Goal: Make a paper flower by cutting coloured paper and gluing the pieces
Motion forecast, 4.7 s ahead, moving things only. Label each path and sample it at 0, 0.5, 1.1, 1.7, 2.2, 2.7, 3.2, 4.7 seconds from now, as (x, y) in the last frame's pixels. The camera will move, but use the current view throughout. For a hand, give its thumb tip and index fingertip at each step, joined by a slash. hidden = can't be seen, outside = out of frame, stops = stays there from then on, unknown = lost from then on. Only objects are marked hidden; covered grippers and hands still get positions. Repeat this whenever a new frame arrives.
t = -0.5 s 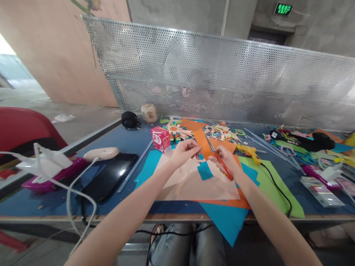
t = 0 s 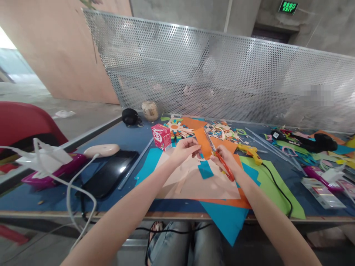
orange-handled scissors: (219, 157) (217, 159) (218, 159) (218, 157) (223, 154) (227, 156) stops
orange paper strip: (204, 143) (201, 147) (202, 148) (202, 148) (189, 139) (185, 148) (205, 158) (199, 131)
left hand: (202, 146)/(198, 149) (202, 141)/(201, 151) (203, 143)/(201, 153) (203, 143)/(202, 154) (183, 136)/(186, 136) (186, 134)/(189, 139) (214, 149)/(211, 153) (197, 124)/(199, 125)
right hand: (209, 157)/(217, 155) (208, 159)/(215, 156) (208, 160)/(216, 157) (208, 156)/(217, 156) (216, 156)/(222, 149) (217, 150)/(224, 144) (214, 150)/(221, 145) (217, 149)/(225, 146)

